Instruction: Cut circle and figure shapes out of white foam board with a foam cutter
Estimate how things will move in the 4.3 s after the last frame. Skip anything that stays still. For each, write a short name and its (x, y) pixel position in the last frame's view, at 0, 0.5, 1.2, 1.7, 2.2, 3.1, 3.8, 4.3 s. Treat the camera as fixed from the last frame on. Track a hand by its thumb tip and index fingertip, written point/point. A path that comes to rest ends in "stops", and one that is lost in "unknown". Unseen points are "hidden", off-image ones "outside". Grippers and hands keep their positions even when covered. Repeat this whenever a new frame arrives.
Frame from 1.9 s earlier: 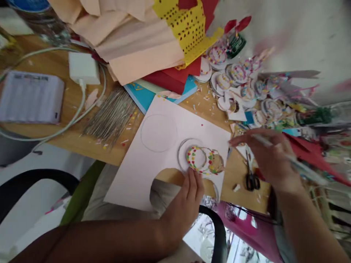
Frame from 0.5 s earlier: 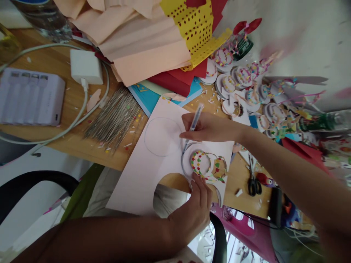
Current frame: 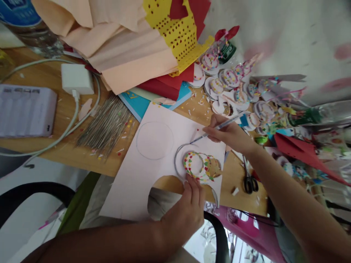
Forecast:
clear ballpoint pen: (218, 127) (233, 178) (256, 190) (240, 188) (235, 186) (227, 206) (200, 223) (217, 247)
left hand: (199, 203)/(198, 183) (191, 197)/(199, 179) (185, 192)/(203, 185) (181, 191)/(199, 184) (176, 188)/(196, 180) (180, 189)/(198, 181) (209, 219)/(211, 180) (180, 198)/(194, 190)
right hand: (203, 129)/(215, 131) (225, 167)/(229, 176) (253, 177)/(249, 174) (228, 173)/(233, 175) (223, 173)/(227, 175) (219, 188)/(219, 192) (199, 200)/(198, 211) (203, 213)/(207, 223)

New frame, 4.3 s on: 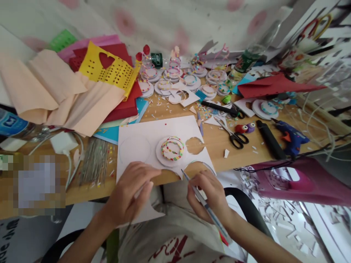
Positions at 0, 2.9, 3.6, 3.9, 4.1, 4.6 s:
clear ballpoint pen: (206, 207) hidden (118, 164) (124, 166) (126, 171) (106, 183)
small clear pen cap: hidden hidden hidden (83, 170) (68, 181) (55, 198)
left hand: (152, 182)/(165, 171) (106, 173)/(108, 161) (76, 161)/(85, 159) (82, 166)/(89, 165) (72, 177)/(77, 173) (53, 197)/(54, 201)

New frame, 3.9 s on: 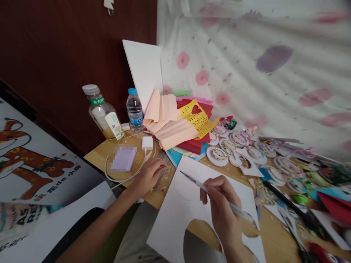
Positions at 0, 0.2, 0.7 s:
clear ballpoint pen: (217, 197) (224, 203) (210, 201)
small clear pen cap: (162, 169) (165, 174) (171, 184)
left hand: (164, 167)/(166, 169) (169, 174)/(171, 172) (170, 182)/(172, 186)
right hand: (210, 185)/(209, 190) (216, 190)/(214, 198) (200, 185)/(199, 196)

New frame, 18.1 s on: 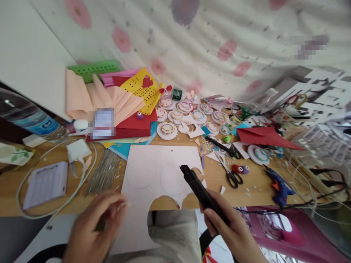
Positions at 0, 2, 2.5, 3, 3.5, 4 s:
black handheld foam cutter: (205, 197) (212, 183) (190, 192) (172, 191) (146, 207) (146, 205)
left hand: (134, 204)/(134, 199) (68, 219)/(66, 227) (119, 215)/(125, 203) (125, 215)/(132, 215) (114, 226)/(124, 215) (114, 225)/(123, 212)
right hand: (205, 207)/(198, 194) (210, 196)/(209, 185) (190, 202)/(189, 191) (178, 201)/(167, 180) (156, 215)/(140, 200) (157, 210)/(140, 199)

